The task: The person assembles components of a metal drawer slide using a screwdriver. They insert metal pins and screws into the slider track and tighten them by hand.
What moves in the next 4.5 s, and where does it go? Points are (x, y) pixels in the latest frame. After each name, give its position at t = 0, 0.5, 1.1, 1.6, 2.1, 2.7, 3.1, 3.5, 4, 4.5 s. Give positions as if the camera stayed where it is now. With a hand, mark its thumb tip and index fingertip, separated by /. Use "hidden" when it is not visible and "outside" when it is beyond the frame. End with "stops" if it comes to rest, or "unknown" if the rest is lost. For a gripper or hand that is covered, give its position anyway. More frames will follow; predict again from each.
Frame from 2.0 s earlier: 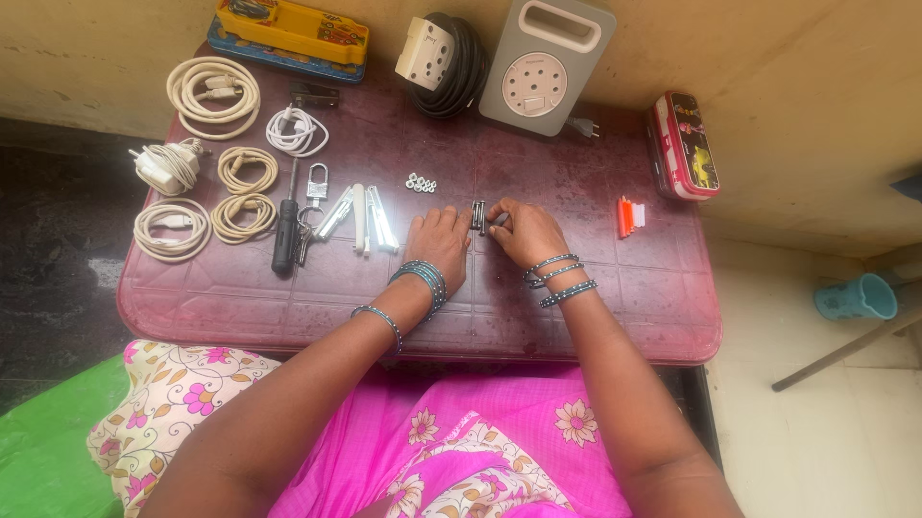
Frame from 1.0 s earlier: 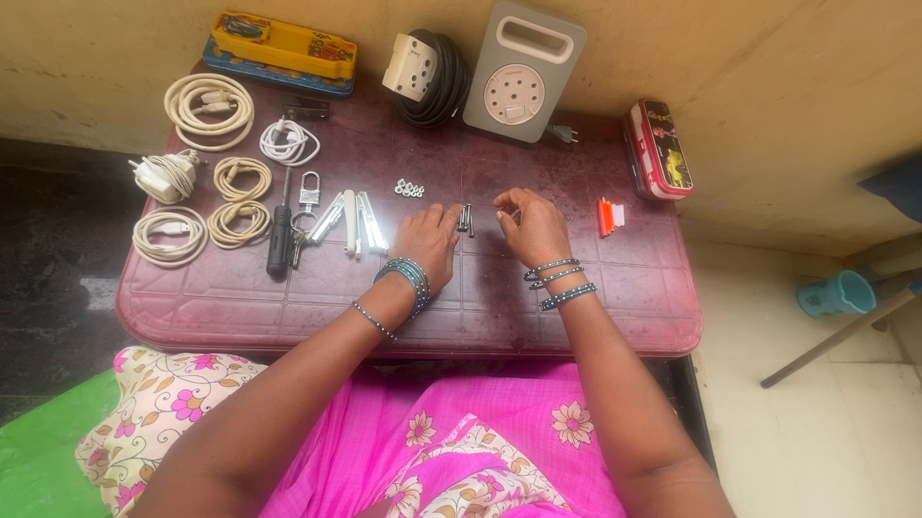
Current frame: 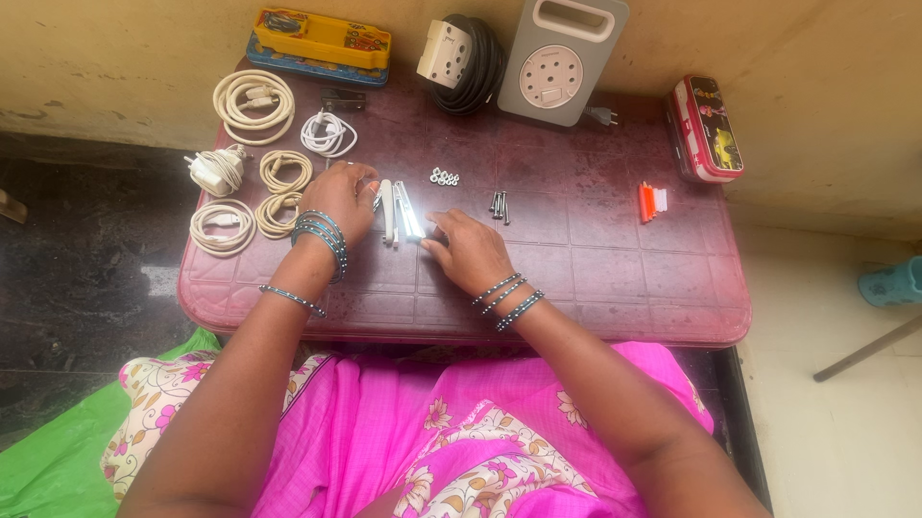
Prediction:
hinged silver metal stapler-like piece: (408, 211) (406, 209) (433, 162) (423, 168) (454, 182) (454, 183) (463, 178) (481, 173) (504, 213) (503, 207)
left hand: (374, 186)/(373, 179) (379, 187)/(376, 179) (415, 155)/(417, 149) (432, 182)/(436, 166) (466, 202)/(462, 184) (454, 186)/(458, 184) (461, 186)/(468, 183) (457, 198)/(473, 201) (476, 227)/(496, 242) (476, 216)/(495, 233)
right hand: (423, 245)/(429, 221) (421, 236)/(435, 238) (453, 196)/(455, 200) (442, 215)/(441, 184) (442, 211)/(461, 197) (464, 210)/(472, 190) (476, 192)/(476, 160) (537, 178)/(515, 168) (566, 152)/(542, 167) (542, 166)/(540, 157)

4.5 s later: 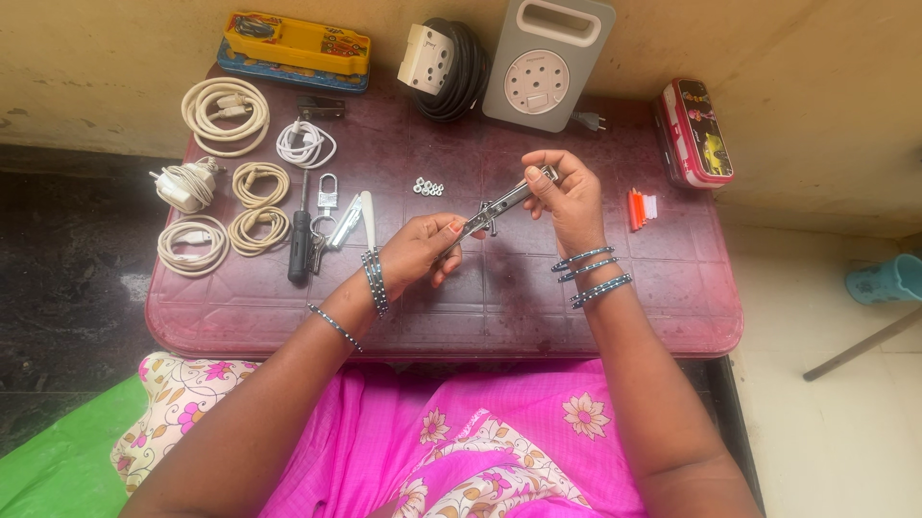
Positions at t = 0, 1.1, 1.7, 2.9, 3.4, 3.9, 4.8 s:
hinged silver metal stapler-like piece: (490, 213) (233, 119) (184, 100) (380, 189) (386, 195) (387, 197) (394, 201)
black-handled screwdriver: (301, 230) (301, 230) (299, 211) (463, 220) (447, 236) (445, 240) (428, 249)
left hand: (463, 222)/(483, 239) (189, 92)/(221, 90) (131, 81)/(155, 63) (374, 148)/(396, 167) (383, 154)/(403, 174) (390, 158)/(404, 180) (400, 165)/(413, 181)
right hand: (528, 170)/(527, 160) (428, 236)/(424, 223) (299, 254)/(307, 211) (484, 231)/(482, 207) (463, 246)/(463, 222) (458, 250)/(460, 226) (444, 256)/(417, 243)

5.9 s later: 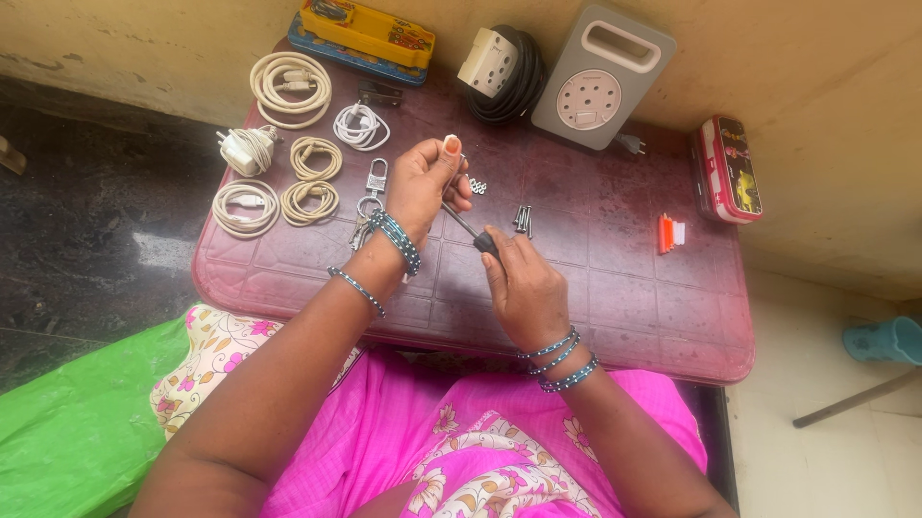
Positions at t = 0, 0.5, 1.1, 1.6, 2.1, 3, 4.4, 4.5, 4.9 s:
hinged silver metal stapler-like piece: (445, 165) (455, 186) (454, 194) (441, 199) (450, 193) (444, 199) (456, 192) (456, 176) (429, 169)
black-handled screwdriver: (484, 243) (477, 254) (472, 254) (482, 242) (475, 252) (489, 243) (477, 257) (466, 255) (448, 275)
left hand: (453, 138)/(462, 168) (462, 142)/(472, 174) (469, 149)/(478, 175) (448, 137)/(459, 163) (467, 150)/(474, 171) (458, 145)/(471, 163) (465, 145)/(481, 171) (456, 139)/(474, 164) (404, 105)/(436, 132)
right hand: (483, 255)/(488, 226) (496, 247)/(455, 260) (462, 265)/(470, 283) (475, 257)/(488, 234) (489, 251)/(456, 263) (478, 258)/(489, 226) (474, 273)/(460, 271) (460, 270)/(455, 273) (425, 297)/(434, 292)

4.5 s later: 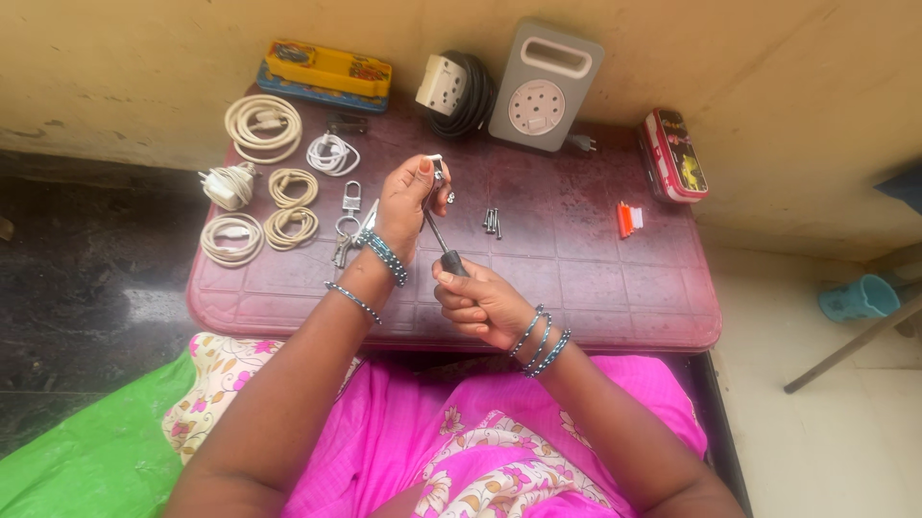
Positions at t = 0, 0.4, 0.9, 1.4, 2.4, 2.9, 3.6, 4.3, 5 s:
hinged silver metal stapler-like piece: (432, 190) (407, 186) (462, 177) (406, 152) (427, 181) (424, 189) (434, 185) (452, 193) (421, 170)
black-handled screwdriver: (449, 259) (435, 279) (481, 269) (481, 271) (482, 258) (473, 250) (476, 244) (486, 238) (457, 237)
left hand: (428, 157)/(447, 178) (378, 132)/(409, 153) (455, 192)/(480, 189) (404, 152)/(427, 160) (408, 149)/(436, 162) (409, 163)/(431, 180) (425, 166)/(445, 181) (461, 194)/(473, 204) (419, 163)/(437, 170)
right hand: (446, 273)/(441, 277) (416, 301)/(424, 296) (467, 286)/(462, 283) (481, 290)/(479, 263) (473, 281)/(486, 231) (472, 271)/(474, 230) (475, 259)/(479, 224) (483, 257)/(493, 223) (462, 291)/(465, 273)

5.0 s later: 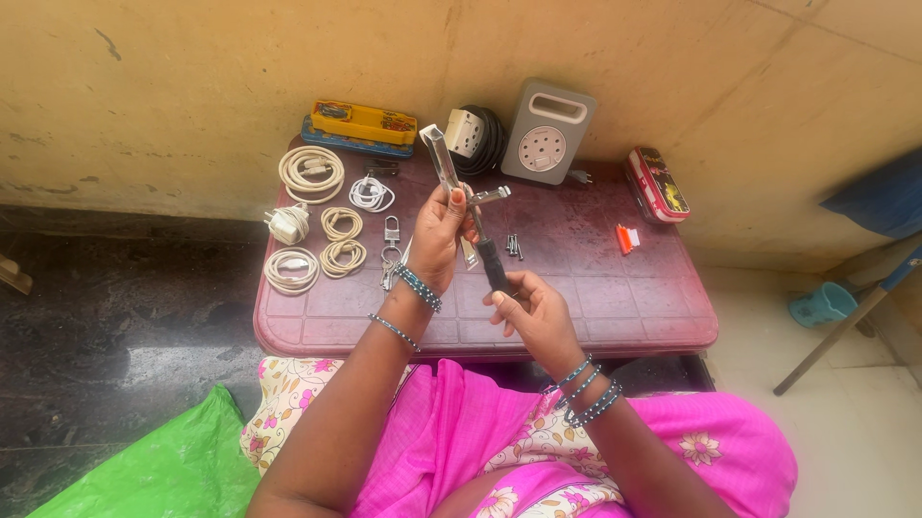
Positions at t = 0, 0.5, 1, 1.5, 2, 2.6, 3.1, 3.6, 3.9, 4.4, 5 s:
hinged silver metal stapler-like piece: (458, 197) (479, 212) (507, 225) (487, 223) (479, 226) (511, 226) (491, 217) (442, 179) (499, 223) (501, 225) (446, 213)
black-handled screwdriver: (487, 250) (501, 258) (520, 255) (510, 250) (479, 271) (529, 249) (516, 264) (518, 298) (568, 264) (561, 266) (515, 285)
left hand: (458, 191)/(469, 197) (485, 208)/(492, 221) (510, 223)/(512, 234) (490, 210)/(501, 229) (467, 197)/(486, 228) (515, 230)/(520, 231) (502, 223)/(503, 220) (463, 191)/(458, 186) (507, 240)/(502, 228) (505, 232)/(510, 226) (443, 181)/(456, 201)
right hand: (496, 294)/(494, 281) (521, 288)/(500, 310) (522, 268)/(502, 287) (493, 269)/(512, 259) (479, 289)/(479, 284) (547, 250)/(516, 261) (535, 265)/(505, 262) (512, 307)/(512, 299) (567, 252)/(548, 257) (556, 255)/(545, 262) (508, 303)/(507, 262)

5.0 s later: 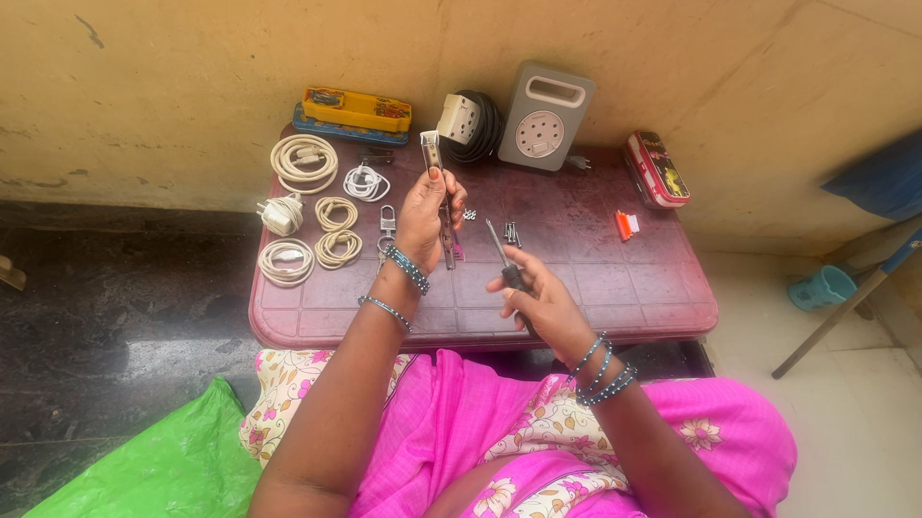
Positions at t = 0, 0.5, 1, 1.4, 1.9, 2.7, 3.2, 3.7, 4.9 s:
hinged silver metal stapler-like piece: (439, 200) (451, 207) (423, 193) (475, 223) (480, 210) (432, 184) (438, 187) (448, 200) (435, 194)
black-handled screwdriver: (511, 273) (495, 263) (502, 297) (518, 263) (509, 256) (491, 278) (490, 278) (492, 268) (494, 275)
left hand: (436, 167)/(450, 188) (447, 176)/(462, 189) (416, 163)/(431, 168) (464, 193)/(476, 206) (469, 191)/(489, 209) (412, 168)/(440, 184) (421, 175)/(450, 188) (427, 185)/(457, 191) (415, 176)/(447, 186)
right hand: (504, 292)/(503, 249) (494, 280)/(487, 243) (503, 308)/(490, 281) (485, 284)/(505, 248) (489, 266)/(499, 247) (491, 290)/(485, 258) (490, 289)/(483, 257) (491, 280)/(485, 247) (493, 286)/(489, 254)

